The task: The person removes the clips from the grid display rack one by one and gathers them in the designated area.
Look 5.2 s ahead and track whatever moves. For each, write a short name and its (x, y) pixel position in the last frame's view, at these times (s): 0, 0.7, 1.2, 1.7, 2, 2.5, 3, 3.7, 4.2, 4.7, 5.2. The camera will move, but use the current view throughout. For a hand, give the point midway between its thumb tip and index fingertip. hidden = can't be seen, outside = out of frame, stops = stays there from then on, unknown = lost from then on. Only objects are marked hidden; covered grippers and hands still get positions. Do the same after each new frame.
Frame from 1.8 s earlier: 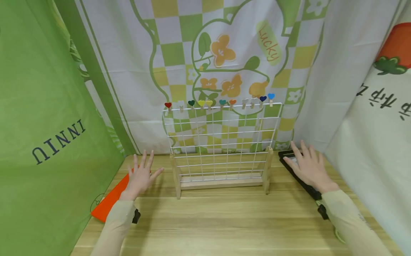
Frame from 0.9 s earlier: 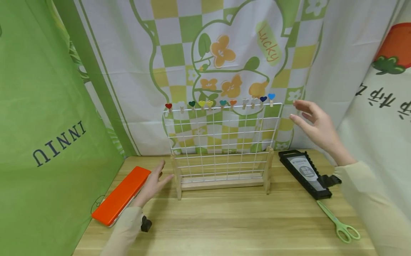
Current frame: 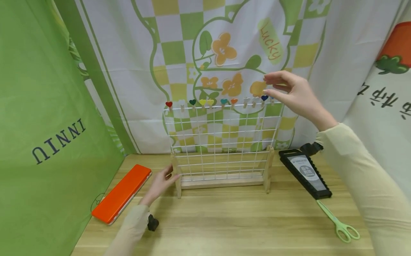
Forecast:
red heart clip: (169, 105) (169, 105) (169, 105) (169, 105) (169, 105) (169, 105) (170, 108) (170, 107) (170, 103) (179, 104) (187, 129)
right hand: (266, 86) (241, 89) (229, 91) (211, 93) (197, 97) (181, 100) (171, 106) (172, 105) (173, 100) (183, 101) (191, 126)

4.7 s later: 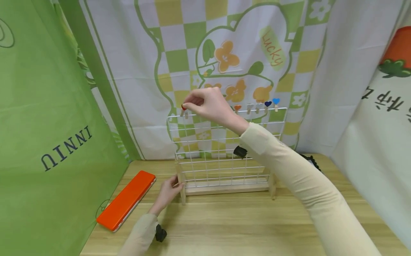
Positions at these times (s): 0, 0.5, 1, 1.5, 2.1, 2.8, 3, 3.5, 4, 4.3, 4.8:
red heart clip: (183, 110) (191, 134) (199, 166) (200, 195) (201, 209) (200, 215) stops
right hand: (187, 107) (195, 131) (201, 164) (202, 191) (203, 205) (202, 210) (203, 210) (202, 208) (200, 181) (198, 151) (194, 103)

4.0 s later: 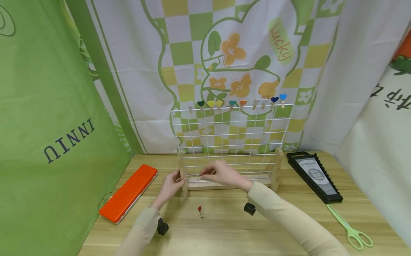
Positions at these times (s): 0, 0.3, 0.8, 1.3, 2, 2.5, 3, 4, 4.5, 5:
white heart clip: (190, 107) (190, 107) (190, 107) (190, 107) (190, 108) (191, 107) (191, 103) (204, 177) (208, 202) (208, 209)
right hand: (203, 177) (202, 146) (199, 98) (194, 102) (192, 104) (193, 103) (194, 99) (207, 173) (211, 197) (210, 204)

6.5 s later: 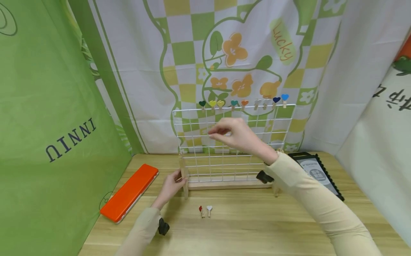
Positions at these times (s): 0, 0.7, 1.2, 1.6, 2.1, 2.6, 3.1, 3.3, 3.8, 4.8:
dark green heart clip: (202, 105) (202, 105) (202, 106) (203, 106) (201, 103) (208, 122) (214, 171) (215, 188) (218, 210) (219, 210)
right hand: (213, 136) (207, 100) (205, 104) (205, 103) (205, 100) (212, 120) (217, 168) (218, 184) (219, 205) (220, 198)

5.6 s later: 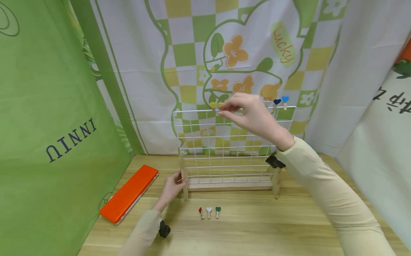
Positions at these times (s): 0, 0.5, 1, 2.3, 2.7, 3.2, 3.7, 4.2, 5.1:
yellow heart clip: (213, 107) (213, 107) (213, 107) (222, 160) (224, 199) (225, 212) stops
right hand: (223, 115) (217, 103) (215, 104) (224, 157) (226, 194) (227, 206) (227, 205) (228, 196) (227, 102)

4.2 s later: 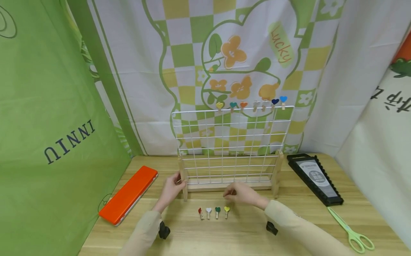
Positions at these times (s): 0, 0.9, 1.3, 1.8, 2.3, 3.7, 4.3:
pale yellow heart clip: (220, 107) (220, 107) (219, 107) (219, 105) (226, 130) (234, 211) (233, 211)
right hand: (227, 196) (225, 103) (223, 105) (221, 102) (228, 128) (236, 206) (236, 206)

